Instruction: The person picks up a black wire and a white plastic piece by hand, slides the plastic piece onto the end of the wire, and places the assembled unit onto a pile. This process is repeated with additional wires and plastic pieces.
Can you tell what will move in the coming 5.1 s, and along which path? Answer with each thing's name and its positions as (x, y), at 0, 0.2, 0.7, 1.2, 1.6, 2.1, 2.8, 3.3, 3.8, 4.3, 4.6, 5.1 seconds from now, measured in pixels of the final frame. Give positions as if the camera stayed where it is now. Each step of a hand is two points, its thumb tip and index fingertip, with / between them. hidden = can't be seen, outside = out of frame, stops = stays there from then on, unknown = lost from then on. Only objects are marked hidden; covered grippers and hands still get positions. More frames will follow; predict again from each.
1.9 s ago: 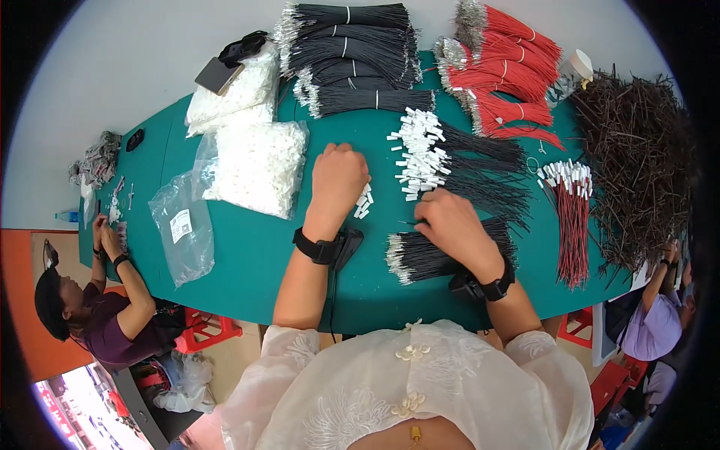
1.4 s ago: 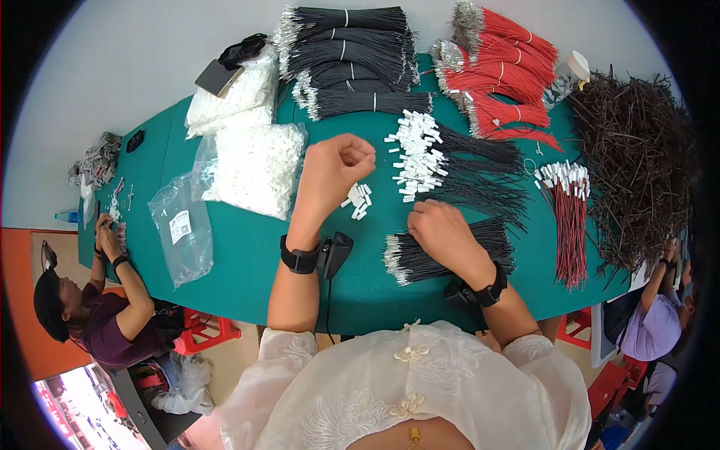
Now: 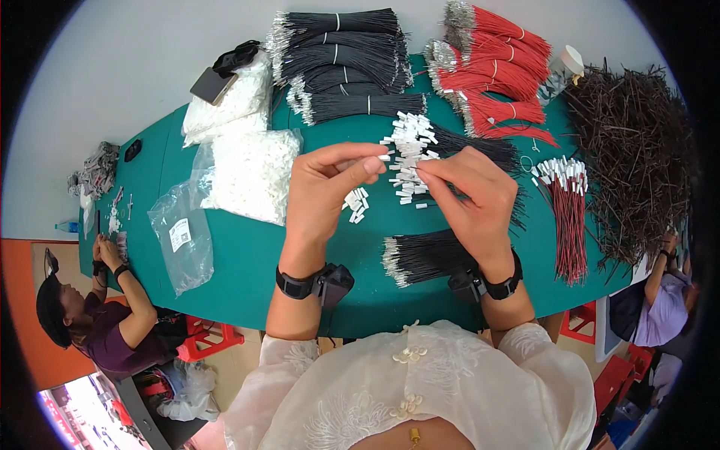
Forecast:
white plastic sleeve: (384, 157) (382, 156) (385, 161) (391, 169) (395, 174) (400, 175) hidden hidden hidden hidden hidden hidden
black wire with metal terminal: hidden hidden hidden hidden hidden hidden hidden hidden (443, 208) (446, 184) (449, 185) (461, 177)
left hand: (375, 162)/(381, 147) (373, 160)/(375, 143) (381, 171)/(380, 150) (387, 177)/(387, 159) (390, 181)/(391, 167) (395, 183)/(395, 169) (350, 183)/(350, 172) (361, 194)/(360, 189) (362, 192)/(361, 189) (358, 189)/(360, 192) (364, 187)/(364, 185) (379, 155)/(384, 144)
right hand: (428, 174)/(426, 161) (429, 173)/(426, 162) (428, 174)/(428, 165) (423, 177)/(423, 170) (422, 178)/(421, 168) (418, 176)/(419, 168) (422, 232)/(422, 222) (416, 242)/(417, 236) (414, 210)/(412, 207) (416, 184)/(416, 181) (417, 187)/(414, 181) (429, 175)/(429, 164)

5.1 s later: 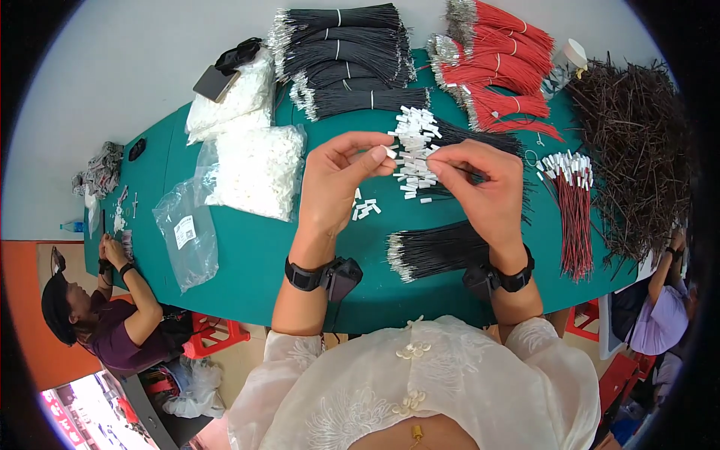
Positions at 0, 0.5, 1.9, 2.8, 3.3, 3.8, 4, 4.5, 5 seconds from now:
white plastic sleeve: (391, 153) (393, 151) (392, 157) (402, 172) (403, 176) (403, 169) (406, 167) hidden hidden
black wire with metal terminal: (465, 171) (463, 171) (464, 174) (462, 180) (455, 185) (453, 181) (460, 181) hidden hidden
left hand: (382, 150)/(387, 139) (383, 153)/(385, 141) (386, 165)/(381, 145) (395, 180)/(395, 165) (396, 183)/(397, 171) (397, 175)/(397, 163) (399, 174)/(398, 160) (370, 209)/(376, 200) (383, 182)/(387, 174)
right hand: (433, 168)/(433, 158) (434, 165)/(434, 156) (435, 170)/(435, 159) (436, 177)/(432, 168) (427, 179)/(426, 170) (428, 176)/(427, 168) (435, 173)/(434, 164) (430, 232)/(429, 223) (428, 237)/(426, 230)

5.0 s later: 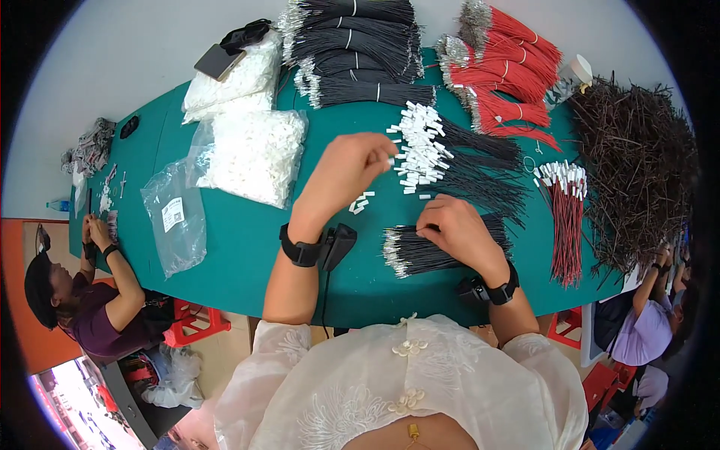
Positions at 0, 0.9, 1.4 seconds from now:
white plastic sleeve: (390, 162) (402, 132) (403, 136)
left hand: (384, 173)/(389, 166) (399, 140)/(416, 121) (397, 144)/(411, 129)
right hand: (424, 233)/(423, 225) (461, 144)/(463, 140) (451, 151)/(450, 142)

